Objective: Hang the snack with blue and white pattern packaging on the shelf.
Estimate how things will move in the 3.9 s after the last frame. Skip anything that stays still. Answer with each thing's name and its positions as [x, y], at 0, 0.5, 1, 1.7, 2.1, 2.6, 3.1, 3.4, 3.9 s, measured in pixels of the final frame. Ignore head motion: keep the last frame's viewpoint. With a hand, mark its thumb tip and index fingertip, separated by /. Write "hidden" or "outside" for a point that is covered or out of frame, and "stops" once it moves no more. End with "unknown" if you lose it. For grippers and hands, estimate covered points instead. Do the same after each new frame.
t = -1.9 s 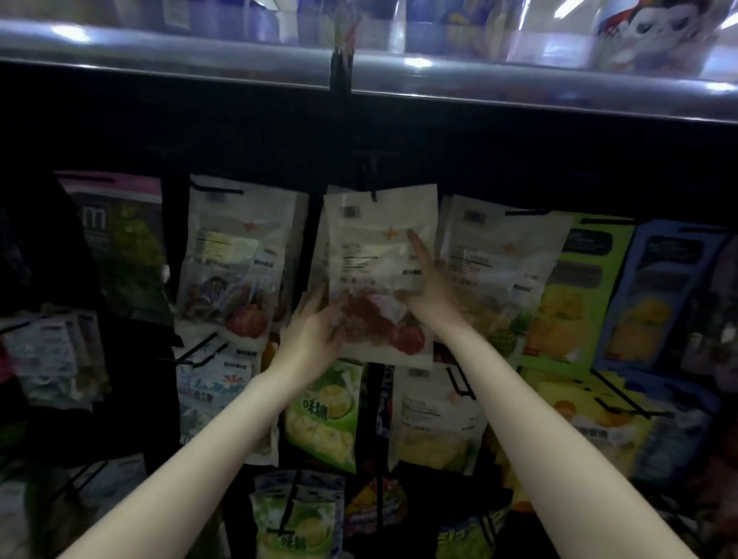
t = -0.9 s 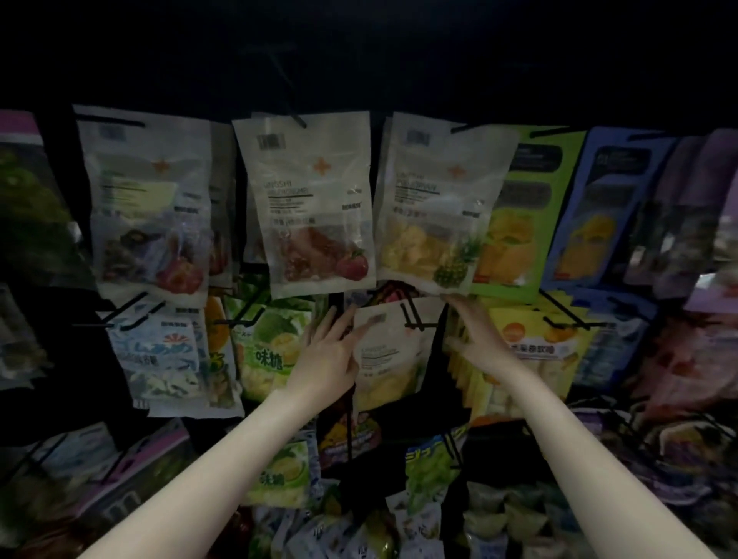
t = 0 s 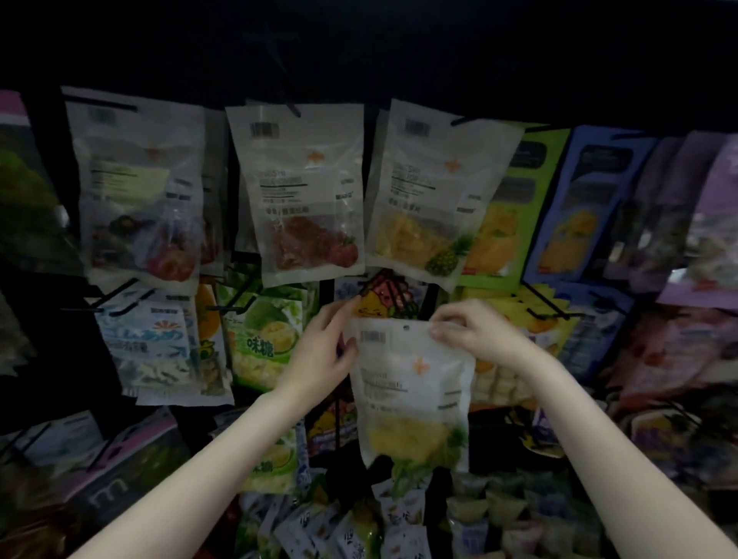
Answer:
white dried pineapple pouch: [412, 398] [428, 325] [467, 224] [449, 217] [427, 199] [430, 193] stops
pink cartoon gummy pouch: [383, 297] [383, 297] [383, 297] [383, 297] [383, 297] [384, 320] [379, 320] [375, 321] [372, 331]
left hand: [358, 337]/[362, 292] [404, 293]/[383, 216] [440, 194]/[422, 108] [452, 238]/[426, 154] [378, 261]/[386, 200] [346, 340]/[354, 303] [331, 366]/[342, 328] [335, 357]/[345, 322] [337, 367]/[345, 331]
right hand: [423, 328]/[423, 336] [490, 226]/[506, 188] [488, 173]/[523, 115] [447, 203]/[488, 125] [441, 243]/[469, 175] [413, 347]/[427, 313] [396, 314]/[418, 282] [392, 315]/[414, 285] [382, 328]/[390, 322]

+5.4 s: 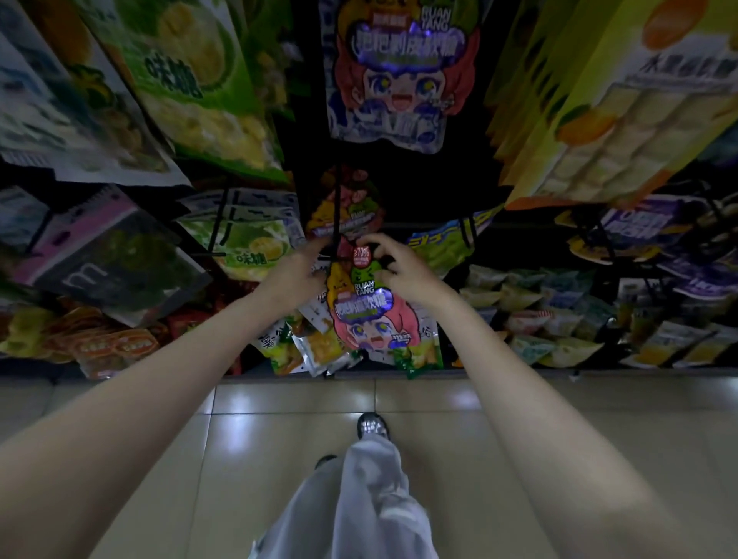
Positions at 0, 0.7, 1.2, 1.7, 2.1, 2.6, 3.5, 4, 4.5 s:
pink cartoon gummy pouch: [369, 300] [369, 285] [361, 300] [357, 303] [371, 312] [371, 301] [348, 240] [329, 219] [329, 219]
pink cartoon gummy pouch: [404, 48] [404, 48] [404, 48] [404, 48] [404, 48] [404, 48] [404, 48] [398, 16] [378, 27]
left hand: [321, 269]/[328, 231] [325, 265]/[333, 230] [317, 278]/[321, 244] [316, 279]/[325, 248] [322, 281]/[330, 249] [318, 279]/[329, 247] [309, 250]/[319, 224] [292, 158]/[307, 122] [294, 162]/[310, 117]
right hand: [378, 273]/[355, 244] [385, 264]/[367, 233] [378, 273]/[353, 240] [380, 276]/[358, 241] [386, 282]/[359, 248] [384, 275]/[357, 239] [381, 225]/[371, 192] [414, 55]/[470, 15] [426, 58]/[438, 51]

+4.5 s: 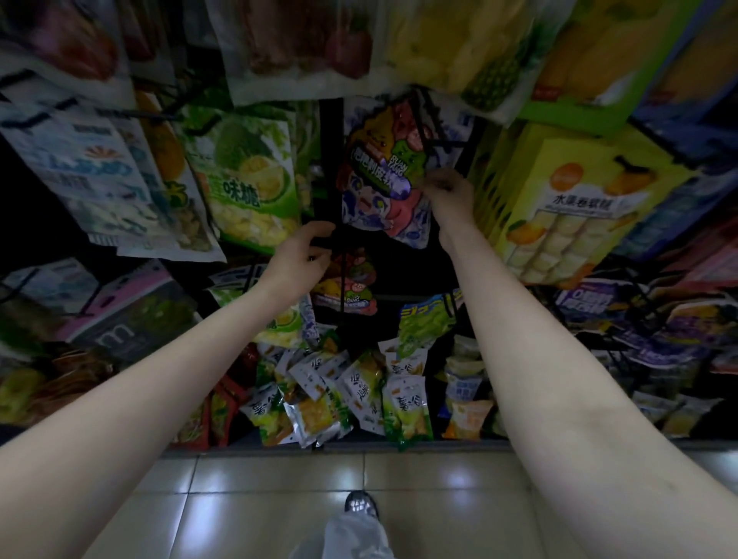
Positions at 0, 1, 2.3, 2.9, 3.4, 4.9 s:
pink cartoon gummy pouch: [384, 167] [366, 226] [373, 371] [363, 353] [360, 353] [304, 306]
green durian candy bag: [274, 320] [274, 320] [274, 320] [274, 320] [274, 320] [241, 320]
left hand: [322, 249]/[334, 219] [288, 238]/[309, 239] [336, 306]/[345, 301] [334, 304]/[340, 302] [330, 297]/[339, 300] [220, 357]/[225, 315]
right hand: [416, 183]/[424, 181] [423, 248]/[430, 239] [366, 348]/[358, 336] [362, 325]/[363, 316] [361, 325]/[364, 314] [283, 300]/[281, 297]

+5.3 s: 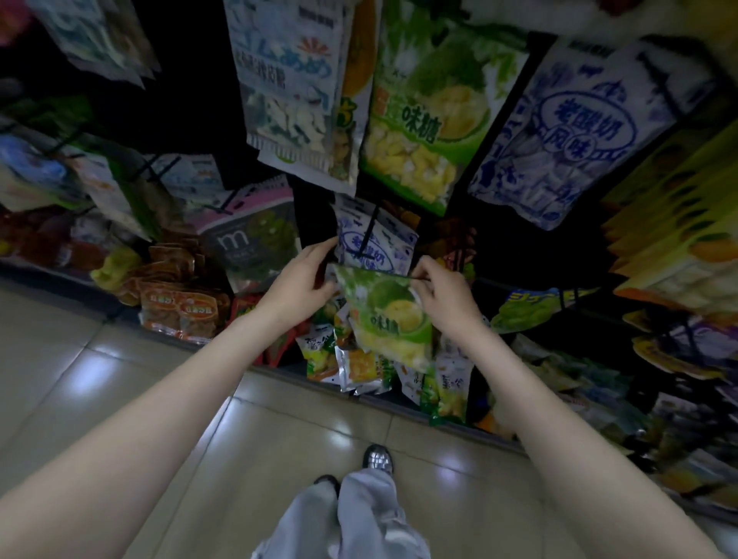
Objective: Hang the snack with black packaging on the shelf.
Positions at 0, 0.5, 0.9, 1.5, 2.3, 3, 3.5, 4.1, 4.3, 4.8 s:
green durian candy bag: [386, 313] [442, 174] [420, 146] [430, 142] [426, 110] stops
blue and white yogurt candy bag: [375, 240] [375, 240] [375, 240] [375, 240] [370, 243] [448, 316] [606, 233] [621, 204] [602, 202] [600, 151]
left hand: [336, 278]/[339, 232] [376, 122]/[420, 72] [353, 69]/[396, 8] [391, 130]/[422, 63] [327, 296]/[352, 258] [397, 245]/[408, 203] [601, 123]/[616, 113] [643, 101]/[678, 85] [579, 116]/[645, 62] [399, 249]/[415, 216]
right hand: [409, 279]/[411, 283] [520, 130]/[481, 104] [507, 86]/[470, 32] [510, 80]/[478, 24] [392, 250]/[405, 224] [483, 256]/[473, 261] [723, 190]/outside [720, 184]/[733, 128] [692, 171]/[721, 102] [516, 260]/[517, 222]

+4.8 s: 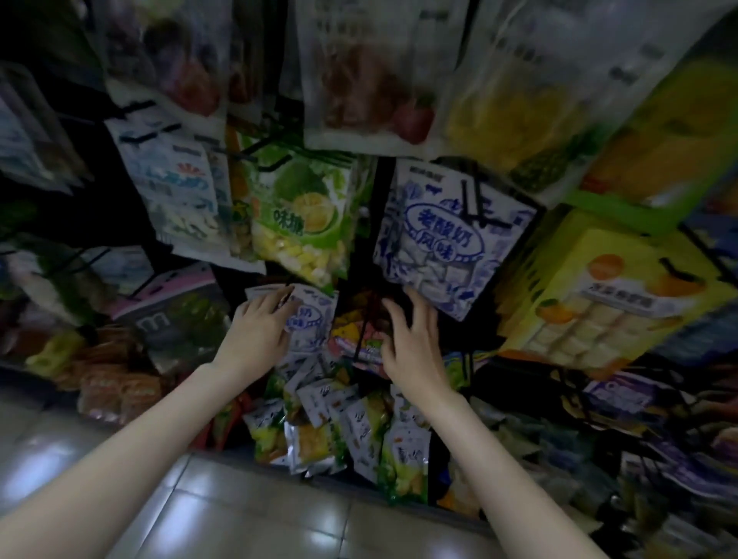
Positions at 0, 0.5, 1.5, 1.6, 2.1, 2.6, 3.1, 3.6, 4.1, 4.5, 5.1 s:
blue and white yogurt candy bag: [302, 320] [282, 320] [277, 387] [279, 419] [412, 345] [443, 302] [436, 284] [441, 253] [431, 278] stops
black dried kiwi pouch with pink top: [179, 320] [179, 320] [179, 320] [179, 320] [179, 320] [179, 320] [179, 320] [179, 320] [179, 320] [179, 320] [143, 317]
left hand: [284, 327]/[299, 295] [253, 359]/[269, 319] [237, 356]/[257, 318] [242, 369]/[259, 328] [394, 283]/[394, 267] [450, 202]/[432, 224] [413, 234]/[441, 194] [418, 273]/[448, 220] [323, 330]/[334, 289] [161, 357]/[160, 317] [111, 315]/[114, 289]
right hand: [386, 332]/[386, 297] [293, 341]/[308, 293] [295, 354]/[294, 350] [298, 370]/[299, 371] [481, 333]/[483, 293] [527, 285]/[516, 219] [502, 261]/[495, 212] [503, 282]/[514, 210] [391, 344]/[393, 287] [273, 365]/[264, 311] [160, 324]/[158, 283]

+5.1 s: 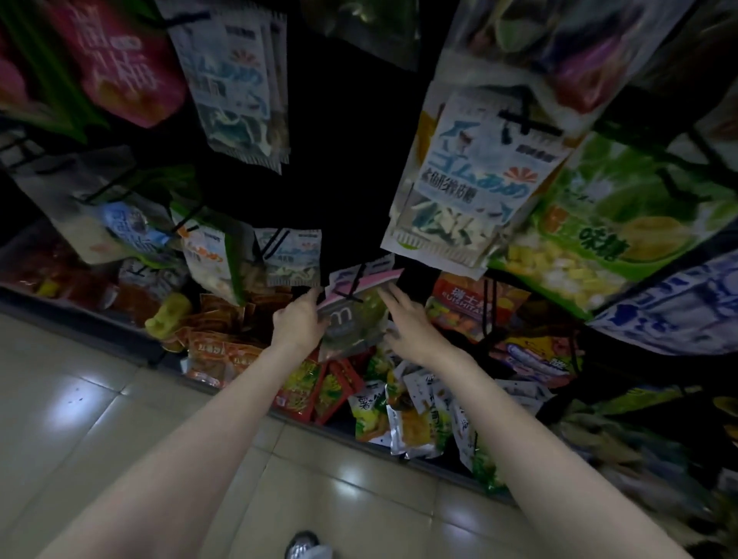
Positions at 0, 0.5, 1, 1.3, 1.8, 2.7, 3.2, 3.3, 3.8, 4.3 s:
black dried kiwi pouch with pink top: [352, 317] [353, 314] [338, 321] [329, 352] [450, 383] [655, 542] [693, 550] [712, 529] [736, 517] [727, 473]
left hand: [325, 313]/[321, 283] [321, 315]/[318, 295] [320, 289]/[322, 287] [329, 321]/[334, 321] [408, 323]/[412, 307] [664, 485]/[655, 457] [693, 479]/[673, 445] [690, 468]/[664, 430] [697, 440]/[684, 376] outside
right hand: [386, 331]/[378, 283] [393, 301]/[367, 267] [394, 309]/[374, 277] [380, 328]/[367, 314] [478, 349]/[492, 373] [728, 497]/[707, 490] outside outside outside outside

